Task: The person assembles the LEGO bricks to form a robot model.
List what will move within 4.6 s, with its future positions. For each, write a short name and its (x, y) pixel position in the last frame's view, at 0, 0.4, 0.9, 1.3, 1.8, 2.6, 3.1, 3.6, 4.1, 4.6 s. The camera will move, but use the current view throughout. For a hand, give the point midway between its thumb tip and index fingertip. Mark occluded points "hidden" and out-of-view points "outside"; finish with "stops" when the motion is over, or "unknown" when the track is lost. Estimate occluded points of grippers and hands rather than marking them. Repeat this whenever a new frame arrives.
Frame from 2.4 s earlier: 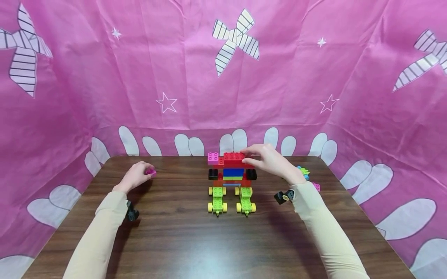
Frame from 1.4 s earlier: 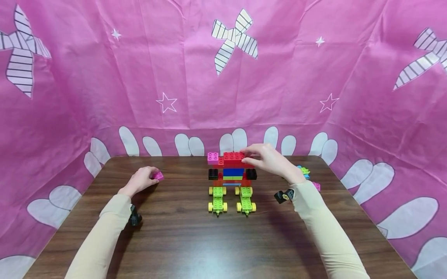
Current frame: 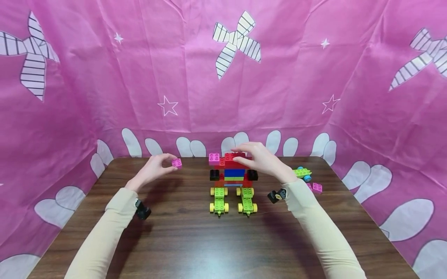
pink square LEGO brick: (177, 163) (183, 159) (190, 156) (190, 157) (197, 157) (203, 156) stops
left hand: (180, 166) (186, 160) (193, 157) (194, 158) (200, 158) (206, 159) stops
right hand: (237, 157) (229, 157) (222, 159) (219, 163) stops

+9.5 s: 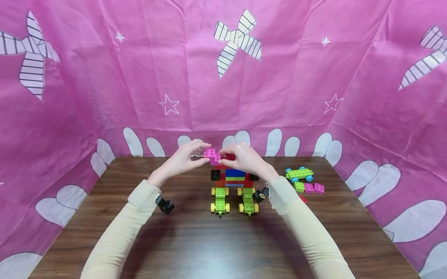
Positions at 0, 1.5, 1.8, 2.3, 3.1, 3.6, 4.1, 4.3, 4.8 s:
right hand: (222, 161) (234, 155) (250, 151) (283, 154) (325, 178) (327, 188) (326, 189) (327, 190) (328, 186)

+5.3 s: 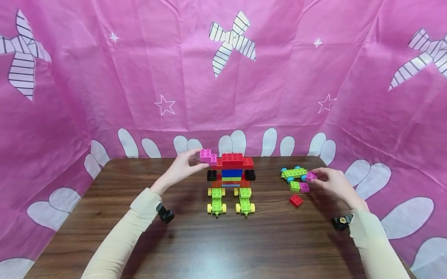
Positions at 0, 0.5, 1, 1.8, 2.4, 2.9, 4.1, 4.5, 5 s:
pink square LEGO brick: (312, 177) (299, 169) (286, 165) (268, 158) (258, 156) (254, 156) stops
right hand: (317, 178) (306, 172) (294, 167) (273, 160) (262, 159) (259, 159) stops

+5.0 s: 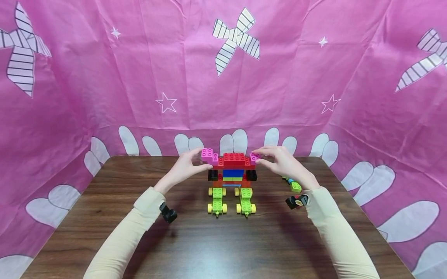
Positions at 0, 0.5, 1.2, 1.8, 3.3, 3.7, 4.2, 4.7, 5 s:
right hand: (259, 159) (258, 159) (259, 161) (283, 164) (314, 192) (319, 197) stops

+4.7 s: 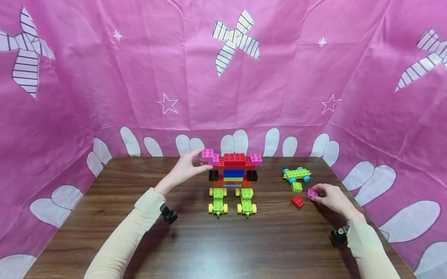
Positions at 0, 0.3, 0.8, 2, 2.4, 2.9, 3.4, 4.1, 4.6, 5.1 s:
pink square LEGO brick: (312, 193) (312, 191) (307, 184) (288, 163) (282, 159) (275, 155) (268, 152) (264, 152) stops
left hand: (214, 159) (214, 159) (214, 160) (215, 158) (218, 150) (235, 149) (248, 154) (259, 158) stops
right hand: (318, 196) (319, 195) (314, 186) (294, 166) (289, 162) (281, 157) (273, 156) (268, 156) stops

